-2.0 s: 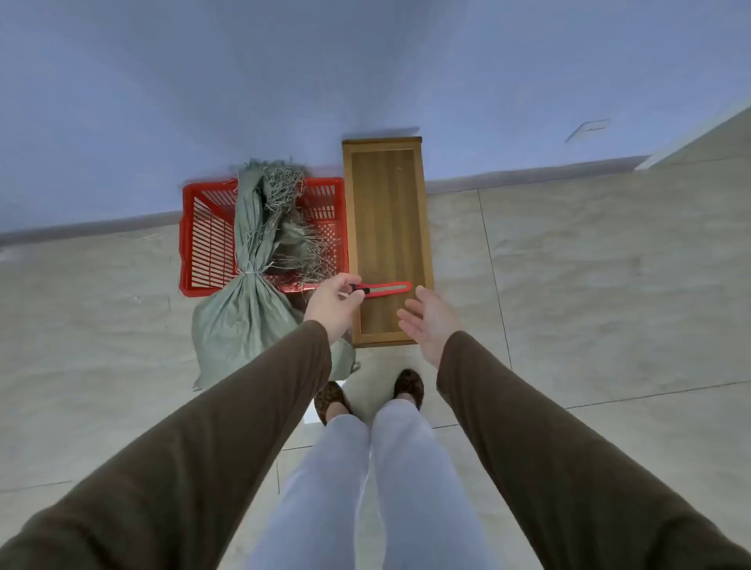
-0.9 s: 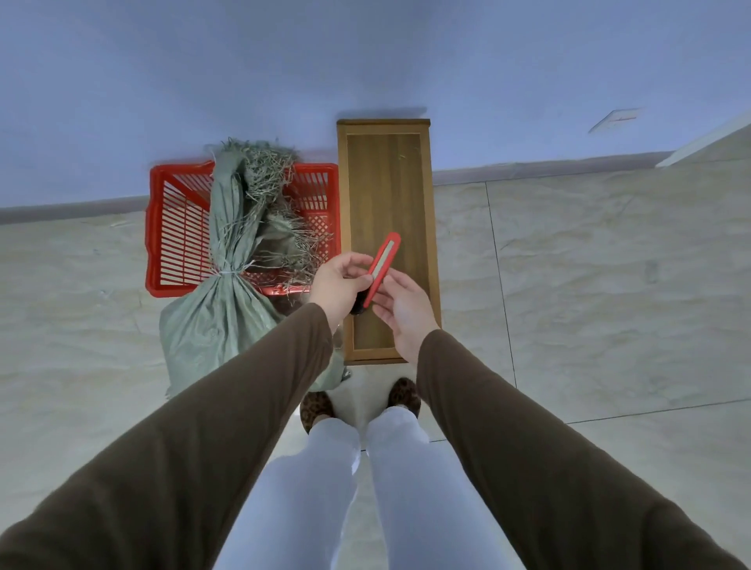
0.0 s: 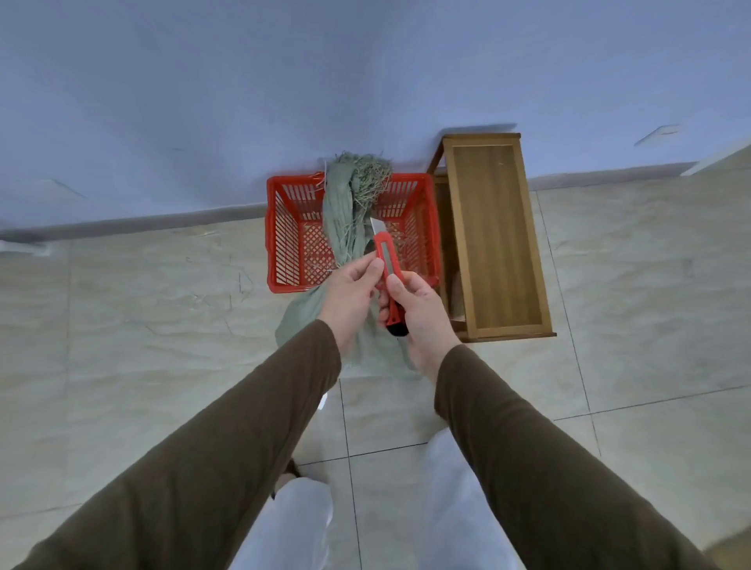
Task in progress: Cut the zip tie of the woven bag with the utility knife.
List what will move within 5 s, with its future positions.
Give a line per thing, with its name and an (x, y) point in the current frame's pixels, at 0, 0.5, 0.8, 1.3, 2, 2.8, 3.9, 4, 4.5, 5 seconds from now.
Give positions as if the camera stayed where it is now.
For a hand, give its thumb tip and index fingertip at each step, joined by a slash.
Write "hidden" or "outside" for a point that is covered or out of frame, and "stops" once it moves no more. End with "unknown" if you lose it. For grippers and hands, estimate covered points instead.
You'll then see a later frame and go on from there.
red utility knife: (390, 277) (374, 297) (377, 294) (368, 279) (373, 281) (358, 291) (365, 292) (365, 291) (371, 288) (399, 274)
green woven bag: (361, 323) (361, 323) (346, 327) (345, 323) (352, 332) (352, 331) (354, 337) (356, 337) (358, 335) (353, 331)
white zip tie: (348, 267) (348, 267) (348, 267) (348, 267) (350, 264) (341, 256) (358, 261) (359, 261) (358, 255) (331, 262)
left hand: (379, 261)/(396, 256) (328, 297)/(332, 287) (329, 294)/(322, 279) (349, 284)/(342, 253) (354, 289)/(353, 267) (344, 282)/(333, 263) (352, 289)/(353, 277) (353, 288)/(355, 275) (350, 277)/(352, 279) (323, 279)/(326, 273)
right hand: (391, 279)/(379, 277) (374, 297)/(368, 299) (375, 289)/(372, 288) (357, 271)/(355, 271) (358, 278)/(365, 277) (352, 293)/(356, 292) (356, 290)/(357, 298) (355, 289)/(360, 298) (366, 288)/(372, 290) (389, 277)/(394, 283)

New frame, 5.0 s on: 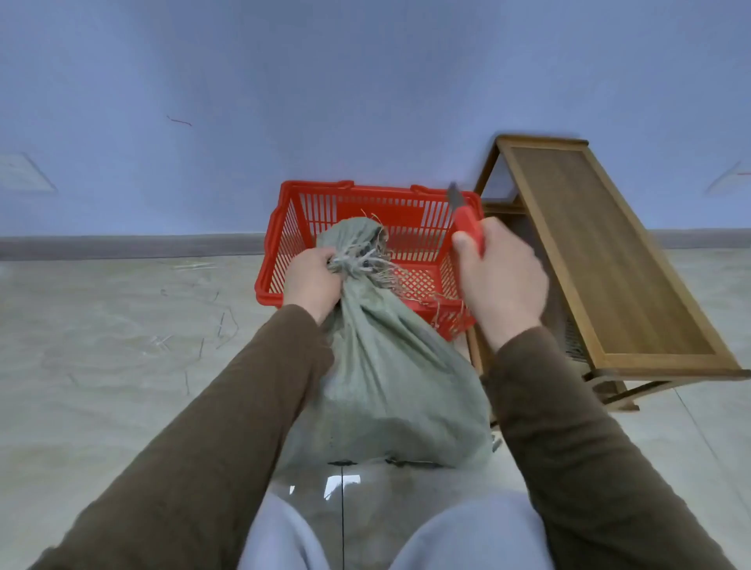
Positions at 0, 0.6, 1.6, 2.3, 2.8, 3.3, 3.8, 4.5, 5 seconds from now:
red utility knife: (471, 235) (420, 259) (420, 293) (414, 297) (428, 298) (426, 282) (426, 274) (442, 281) (439, 282)
green woven bag: (381, 364) (368, 352) (369, 356) (372, 364) (373, 357) stops
white zip tie: (354, 260) (384, 239) (339, 244) (345, 249) hidden hidden hidden hidden hidden
left hand: (341, 271)/(347, 265) (368, 257)/(368, 248) (350, 252)/(364, 237) (355, 266)/(358, 266) (375, 270)/(390, 274) (377, 257)/(395, 264) (379, 240)/(410, 254) (389, 261)/(407, 250) (399, 279)/(412, 273)
right hand: (456, 235)/(462, 252) (394, 253)/(409, 273) (380, 271)/(390, 271) (376, 285)/(378, 280) (390, 276)/(390, 273) (386, 266)/(390, 269) (388, 260)/(388, 253) (415, 253)/(411, 250) (411, 251)/(408, 247)

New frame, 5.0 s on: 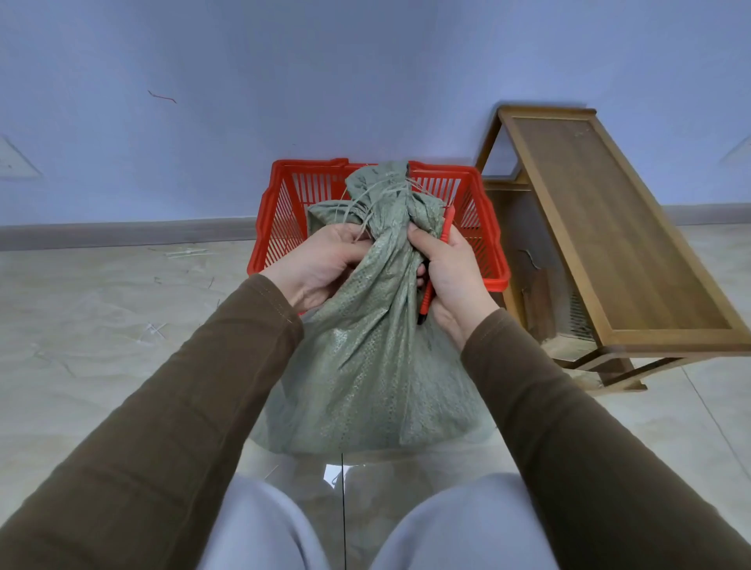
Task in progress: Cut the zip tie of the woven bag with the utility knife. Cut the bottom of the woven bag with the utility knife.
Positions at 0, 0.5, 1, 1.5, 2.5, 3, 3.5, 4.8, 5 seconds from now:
red utility knife: (437, 259) (431, 273) (436, 271) (442, 264) (665, 117) hidden outside hidden hidden
green woven bag: (370, 336) (376, 338) (380, 343) (375, 333) (453, 167) hidden outside hidden hidden
left hand: (394, 256)/(407, 249) (370, 228)/(383, 218) (339, 248)/(341, 243) (157, 247)/(146, 239) (390, 207)/(417, 165) outside unknown
right hand: (407, 226)/(404, 223) (391, 243)/(390, 246) (394, 251)/(395, 247) (414, 242)/(414, 231) (605, 33)/(615, 23) unknown

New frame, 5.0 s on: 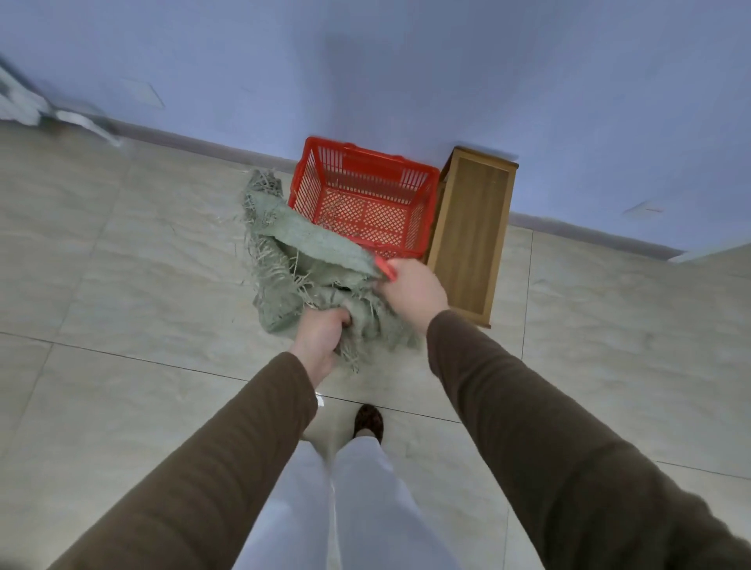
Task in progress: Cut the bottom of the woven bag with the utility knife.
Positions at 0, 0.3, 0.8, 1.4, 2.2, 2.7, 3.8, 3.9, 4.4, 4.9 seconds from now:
red utility knife: (387, 269) (423, 234) (443, 256) (406, 254) (392, 329) (388, 328) (396, 323) (396, 318) (400, 292) (407, 300)
green woven bag: (325, 280) (341, 281) (355, 288) (353, 293) (374, 291) (371, 292) (377, 291) (381, 294) (366, 305) (362, 318)
left hand: (345, 324)/(354, 311) (342, 295)/(341, 306) (335, 323)/(343, 301) (345, 303)/(349, 301) (364, 298)/(373, 305) (374, 303)/(377, 315) (385, 322)/(391, 319) (381, 320)/(384, 321) (374, 316)/(380, 311) (340, 348)/(317, 317)
right hand: (377, 284)/(377, 279) (403, 242)/(398, 249) (431, 268)/(435, 261) (393, 264)/(397, 267) (397, 325)/(396, 328) (395, 325)/(389, 320) (394, 322)/(395, 325) (396, 316)/(398, 321) (377, 301)/(392, 302) (390, 304)/(390, 312)

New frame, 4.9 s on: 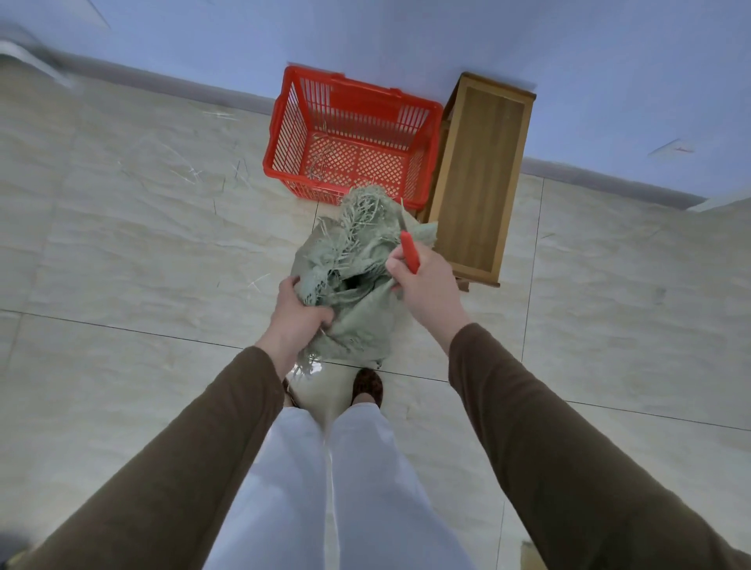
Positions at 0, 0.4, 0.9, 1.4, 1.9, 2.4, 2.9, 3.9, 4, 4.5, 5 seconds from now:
red utility knife: (411, 255) (452, 270) (395, 254) (434, 263) (375, 286) (365, 306) (357, 295) (391, 231) (402, 252) (418, 218) (417, 187)
green woven bag: (357, 277) (369, 271) (346, 274) (372, 280) (391, 264) (381, 267) (376, 268) (359, 291) (365, 290) (347, 267) (359, 259)
left hand: (332, 313)/(304, 278) (303, 264)/(321, 265) (277, 274)/(313, 272) (351, 272)/(300, 259) (328, 256)/(336, 246) (325, 260)/(331, 249) (327, 267)/(333, 257) (335, 289)/(337, 293) (347, 279)/(355, 277) (253, 282)/(234, 263) (287, 212)/(307, 218)
right hand: (390, 261)/(390, 269) (429, 274)/(430, 287) (371, 263)/(380, 266) (400, 269)/(415, 274) (368, 293)/(379, 289) (361, 314)/(370, 316) (351, 305)/(362, 302) (380, 231)/(386, 243) (371, 256)/(389, 246) (394, 193)/(401, 206) (395, 188)/(397, 178)

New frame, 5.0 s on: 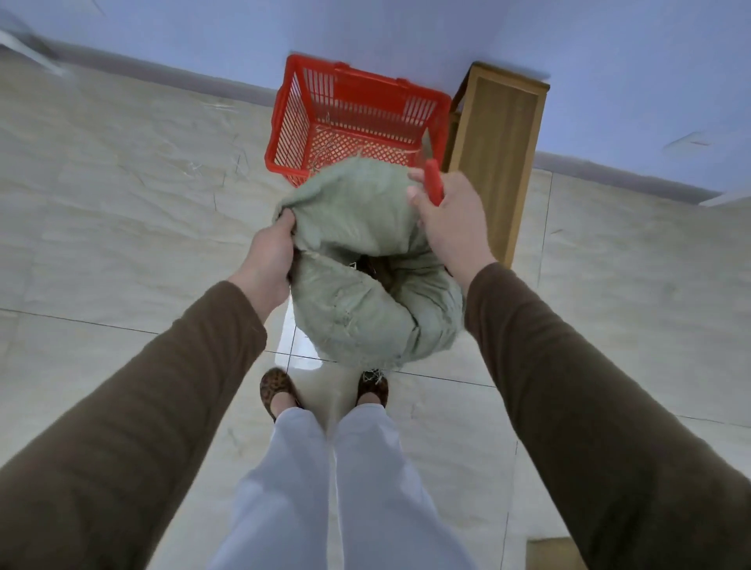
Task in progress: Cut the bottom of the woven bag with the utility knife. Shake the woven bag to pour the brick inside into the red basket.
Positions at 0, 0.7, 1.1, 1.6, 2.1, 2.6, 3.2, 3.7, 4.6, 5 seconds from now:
red utility knife: (433, 186) (362, 216) hidden outside outside outside outside outside outside outside
green woven bag: (370, 261) (291, 194) outside outside outside outside outside outside outside outside
left hand: (294, 211)/(315, 217) (123, 86)/(156, 76) outside outside outside outside outside outside outside outside
right hand: (409, 186)/(412, 176) (318, 173)/(303, 133) unknown

